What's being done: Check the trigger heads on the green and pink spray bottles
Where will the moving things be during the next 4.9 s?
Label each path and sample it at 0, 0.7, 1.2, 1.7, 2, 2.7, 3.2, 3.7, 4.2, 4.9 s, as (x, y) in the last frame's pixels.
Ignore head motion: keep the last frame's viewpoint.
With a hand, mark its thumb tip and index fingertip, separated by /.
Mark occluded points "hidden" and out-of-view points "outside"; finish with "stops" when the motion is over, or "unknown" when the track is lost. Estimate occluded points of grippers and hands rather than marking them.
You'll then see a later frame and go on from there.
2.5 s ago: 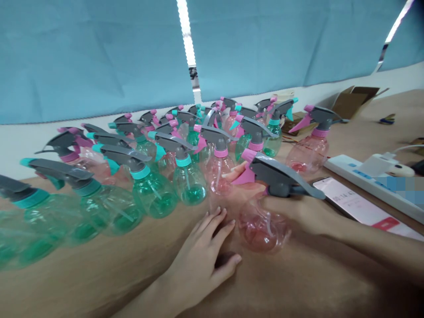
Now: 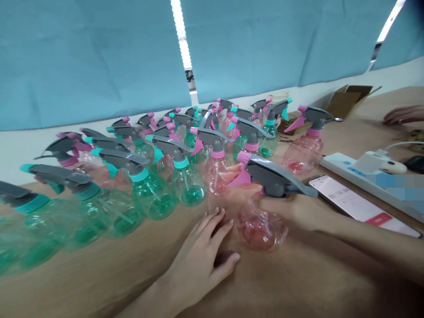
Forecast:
pink spray bottle with grey trigger head: (265, 210) (271, 213) (271, 217) (271, 219) (299, 198) (284, 149) (287, 145) stops
pink spray bottle with grey trigger head: (307, 145) (307, 145) (307, 145) (307, 145) (307, 145) (307, 145) (307, 145) (304, 142) (347, 159) (293, 205)
left hand: (235, 256)/(233, 224) (233, 254)/(232, 223) (235, 254)/(233, 224) (236, 255)/(233, 225) (235, 255)/(235, 229) (246, 244)/(253, 223) (257, 236)/(266, 217) (266, 232)/(278, 217) (267, 237)/(279, 223) (242, 241)/(250, 226)
right hand: (262, 201)/(277, 203) (257, 197)/(258, 197) unknown

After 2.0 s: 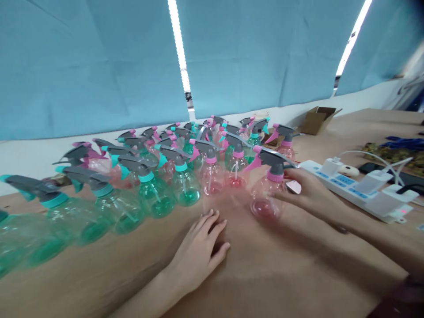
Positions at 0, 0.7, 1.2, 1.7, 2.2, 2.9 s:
pink spray bottle with grey trigger head: (270, 190) (264, 156) stops
pink spray bottle with grey trigger head: (285, 148) (285, 148) (285, 148) (282, 151) (308, 163) (268, 196)
left hand: (226, 244)/(227, 223) (236, 235)/(241, 217) (244, 228)/(252, 212) (251, 224)/(260, 211) (251, 227)/(261, 215) (231, 230)/(237, 217)
right hand: (268, 192)/(271, 181) (258, 158)/(264, 153) (273, 156)/(274, 151) (282, 139)/(282, 142) (306, 151)/(307, 148) (262, 188)/(260, 165)

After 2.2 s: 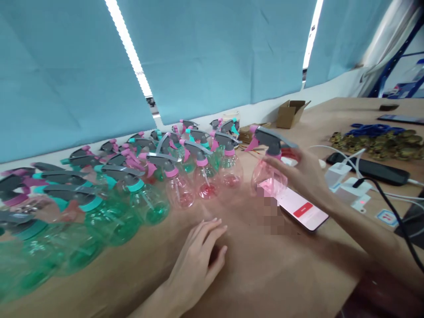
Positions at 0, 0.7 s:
pink spray bottle with grey trigger head: (270, 169) (224, 216)
left hand: (219, 246)/(228, 231) (196, 254)/(202, 238)
right hand: (265, 158)/(268, 152) (218, 207)/(217, 180)

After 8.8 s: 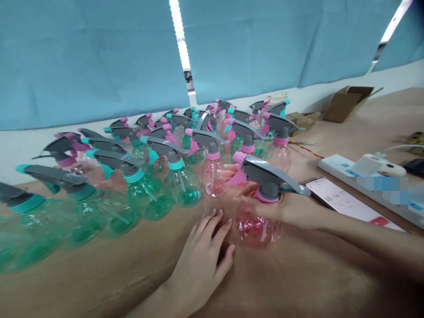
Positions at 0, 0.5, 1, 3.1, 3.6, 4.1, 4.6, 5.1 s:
pink spray bottle with grey trigger head: (262, 208) (263, 209) hidden (255, 209) (257, 211) (262, 208) (256, 211) (253, 213)

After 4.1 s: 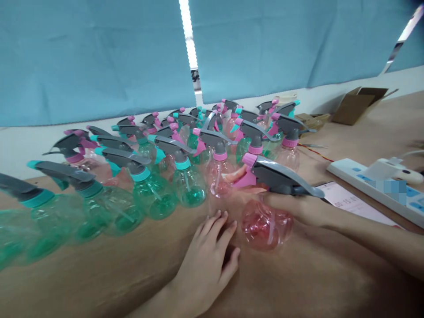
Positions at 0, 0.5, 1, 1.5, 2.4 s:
pink spray bottle with grey trigger head: (270, 211) (264, 214) (262, 216) (263, 213) (266, 212)
right hand: (259, 196)/(255, 197) (250, 201)/(241, 196) (242, 201)/(240, 197) (245, 203)/(243, 201) (251, 202)/(257, 204)

